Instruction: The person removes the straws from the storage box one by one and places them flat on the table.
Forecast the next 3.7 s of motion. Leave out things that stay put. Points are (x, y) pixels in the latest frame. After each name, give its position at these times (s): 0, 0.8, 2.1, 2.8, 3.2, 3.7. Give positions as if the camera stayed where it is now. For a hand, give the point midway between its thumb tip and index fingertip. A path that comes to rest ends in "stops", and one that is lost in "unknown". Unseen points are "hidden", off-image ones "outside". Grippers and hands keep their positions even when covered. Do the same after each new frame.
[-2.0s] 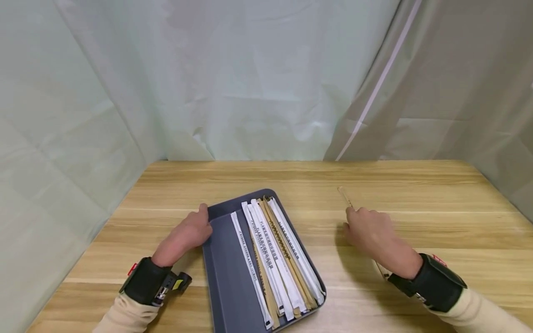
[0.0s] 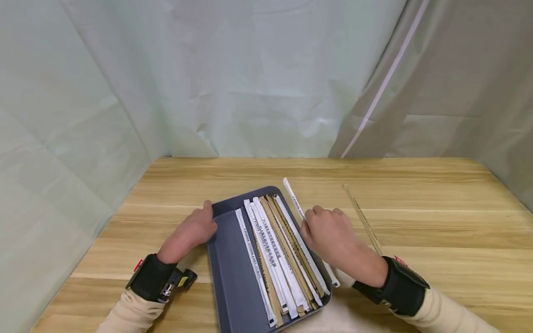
white paper-wrapped straw: (306, 223) (345, 219) (360, 223) (352, 218) stops
right hand: (302, 228) (336, 220) (356, 229) (338, 230) (322, 233) (294, 243)

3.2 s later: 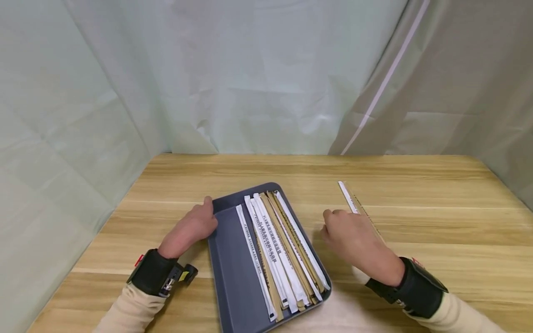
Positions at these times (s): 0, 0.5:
right hand: (322, 230) (295, 239)

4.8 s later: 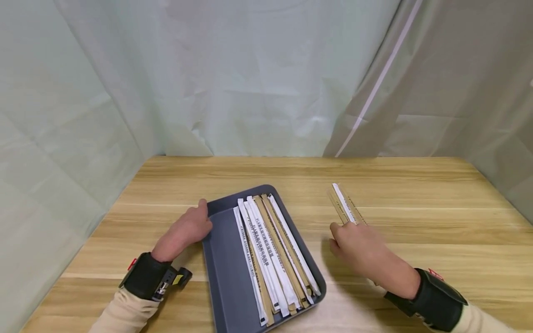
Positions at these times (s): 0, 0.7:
right hand: (329, 242) (291, 239)

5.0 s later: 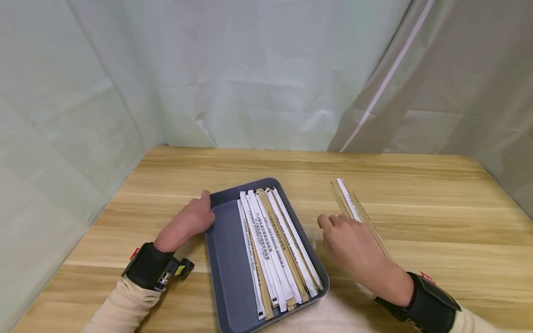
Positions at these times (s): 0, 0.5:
right hand: (321, 233) (297, 242)

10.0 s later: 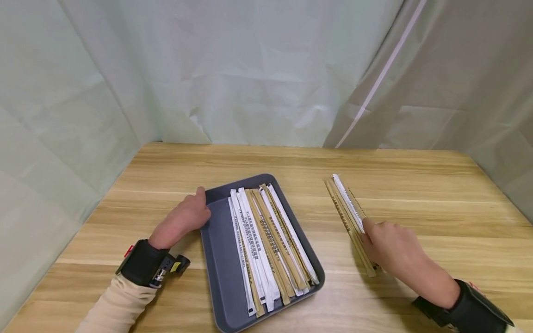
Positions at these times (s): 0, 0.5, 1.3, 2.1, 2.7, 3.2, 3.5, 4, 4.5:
brown paper-wrapped straw: (282, 243) (282, 243) (278, 240) (292, 228) (305, 224) (323, 226) (329, 228) (343, 229) (346, 228)
right hand: (359, 237) (312, 232) (277, 265) (294, 244) (306, 242) (324, 242) (330, 243) (342, 243) (348, 243)

